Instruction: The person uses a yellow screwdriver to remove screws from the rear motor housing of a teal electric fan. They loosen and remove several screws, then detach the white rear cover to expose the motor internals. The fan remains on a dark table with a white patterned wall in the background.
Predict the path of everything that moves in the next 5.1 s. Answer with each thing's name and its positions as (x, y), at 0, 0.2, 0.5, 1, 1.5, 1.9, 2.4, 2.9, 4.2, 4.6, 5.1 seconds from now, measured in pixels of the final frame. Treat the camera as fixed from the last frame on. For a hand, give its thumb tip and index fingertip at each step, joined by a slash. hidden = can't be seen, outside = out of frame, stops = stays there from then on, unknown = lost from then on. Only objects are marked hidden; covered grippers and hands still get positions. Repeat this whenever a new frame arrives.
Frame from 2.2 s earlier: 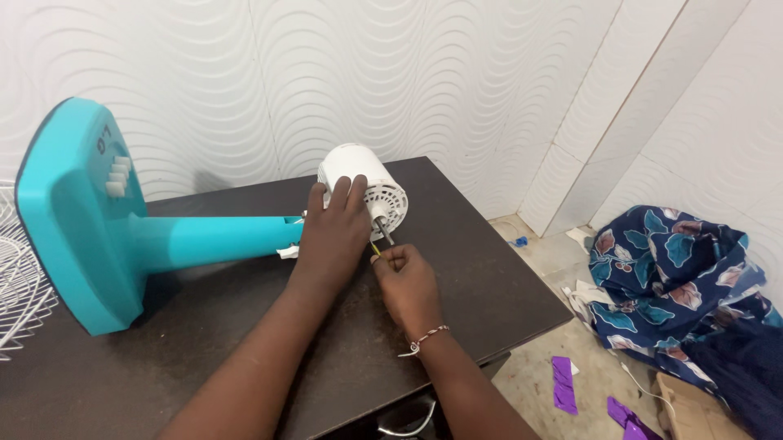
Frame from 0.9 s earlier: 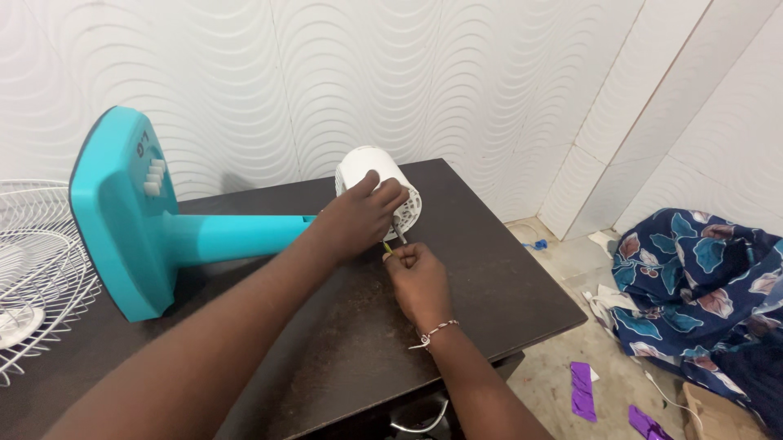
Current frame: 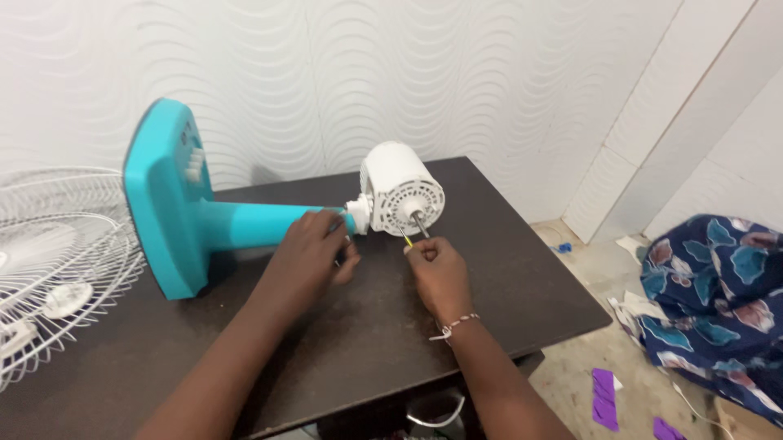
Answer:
yellow screwdriver: (409, 243) (409, 244) (408, 245) (406, 247) (424, 249) (432, 240) (424, 205) (433, 213) (425, 234) (427, 232) (419, 223)
left hand: (350, 264)/(344, 249) (315, 276)/(301, 263) (323, 280)/(314, 271) (320, 270)/(316, 261) (405, 251)/(397, 246) (404, 248)/(388, 239) (402, 226)/(384, 219) (379, 198)/(392, 193) stops
right hand: (409, 251)/(417, 255) (408, 251)/(416, 255) (407, 251)/(415, 255) (407, 255)/(415, 259) (429, 250)/(425, 254) (410, 238)/(418, 242) (411, 203)/(426, 218) (421, 207)/(421, 212) (431, 230)/(416, 220) (434, 230)/(418, 219) (422, 219)/(411, 228)

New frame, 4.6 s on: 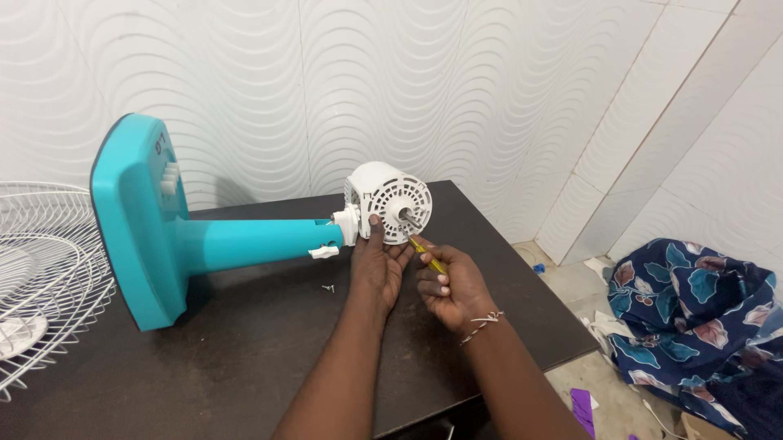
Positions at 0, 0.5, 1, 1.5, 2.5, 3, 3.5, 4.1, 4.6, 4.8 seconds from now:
yellow screwdriver: (422, 252) (414, 243) (420, 244) (429, 237) (425, 234) (423, 232) (417, 232) (412, 233) (410, 243) (427, 236)
right hand: (431, 250)/(412, 238) (418, 239)/(405, 247) (412, 244)/(427, 233) (428, 241)/(433, 234) (425, 249)/(412, 228) (434, 244)/(439, 218) (422, 248)/(422, 224) (418, 246)/(415, 221) (424, 249)/(418, 216) (426, 245)/(436, 219)

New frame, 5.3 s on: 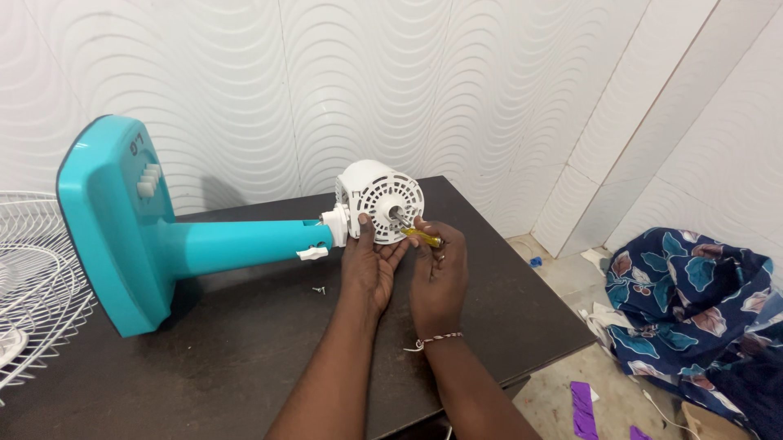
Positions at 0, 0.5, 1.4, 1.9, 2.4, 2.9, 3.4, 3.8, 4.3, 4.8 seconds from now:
yellow screwdriver: (416, 235) (412, 235) (414, 234) (409, 232) (414, 232) (415, 233) (419, 233) (415, 231) (458, 237) (419, 243)
right hand: (419, 241)/(425, 227) (413, 243)/(417, 221) (424, 247)/(427, 211) (418, 245)/(420, 214) (420, 241)/(429, 210) (420, 240)/(429, 213) (424, 241)/(436, 211) (417, 244)/(425, 212) (447, 238)/(476, 212) (394, 244)/(413, 245)

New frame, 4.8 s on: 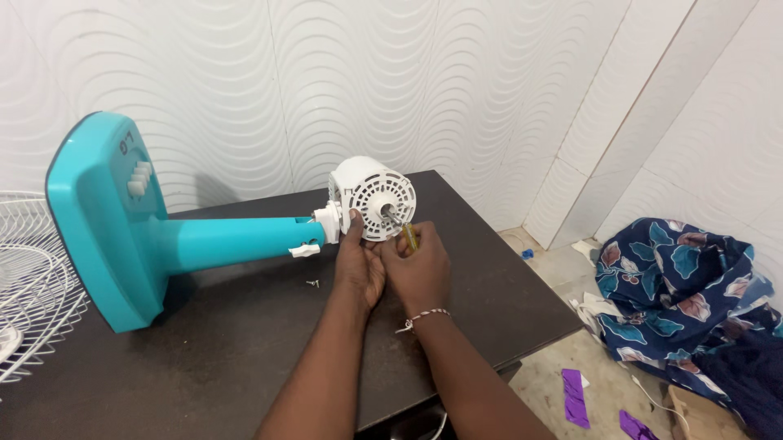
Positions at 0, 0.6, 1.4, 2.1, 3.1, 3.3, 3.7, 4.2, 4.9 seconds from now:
yellow screwdriver: (410, 237) (397, 230) (397, 233) (390, 240) (304, 278) (306, 278) (348, 257) (473, 236) (440, 218)
left hand: (352, 211)/(372, 208) (353, 214)/(374, 212) (352, 212)/(372, 210) (352, 209)/(373, 208) (347, 231)/(366, 211) (350, 229)/(366, 211) (351, 218)/(373, 205) (368, 204)/(376, 204) (362, 208)/(371, 205)
right hand: (385, 238)/(404, 240) (379, 226)/(396, 226) (381, 227)/(396, 230) (374, 239)/(390, 237) (316, 290)/(327, 278) (325, 279)/(336, 269) (330, 253)/(344, 255) (462, 220)/(450, 222) (431, 223)/(450, 220)

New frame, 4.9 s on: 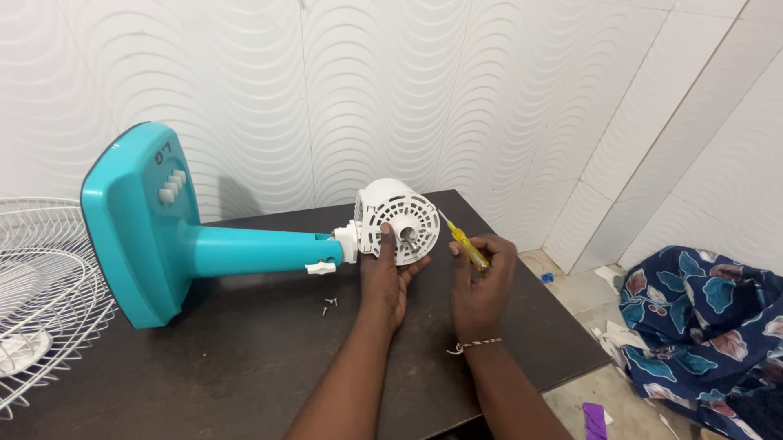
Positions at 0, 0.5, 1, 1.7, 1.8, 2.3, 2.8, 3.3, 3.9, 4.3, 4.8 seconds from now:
yellow screwdriver: (462, 240) (451, 246) (451, 247) (453, 247) (452, 246) (443, 251) (433, 248) (441, 257) (442, 249) (436, 245) (433, 248)
right hand: (453, 244)/(473, 241) (449, 250)/(461, 241) (444, 250)/(457, 240) (448, 249)/(458, 241) (447, 250)/(458, 240) (447, 258)/(445, 241) (418, 259)/(435, 245) (440, 256)/(443, 238) (443, 256)/(450, 244) (438, 256)/(437, 241) (425, 263)/(430, 245)

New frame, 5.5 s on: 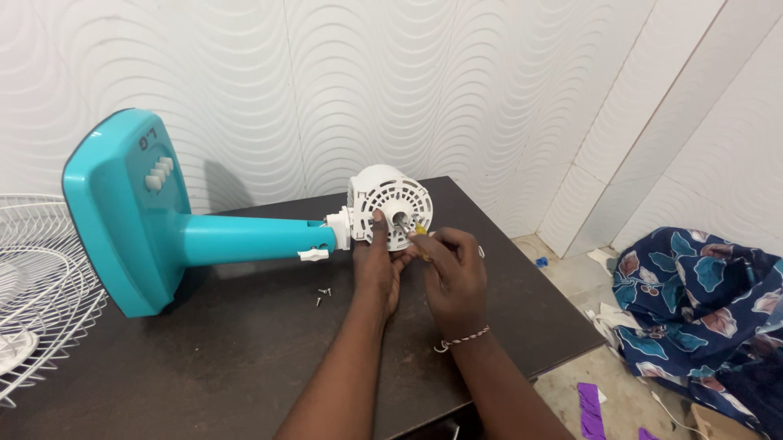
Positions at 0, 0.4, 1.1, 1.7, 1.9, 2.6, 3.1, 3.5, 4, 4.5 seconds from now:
yellow screwdriver: (421, 231) (426, 226) (429, 232) (437, 232) (429, 226) stops
right hand: (429, 253)/(421, 228) (435, 253)/(430, 229) (427, 247)/(433, 232) (442, 245)/(445, 223) (448, 251)/(438, 224) (433, 254)/(422, 232) (441, 259)/(428, 229) (436, 258)/(425, 231) (428, 256)/(419, 233) (430, 255)/(419, 226)

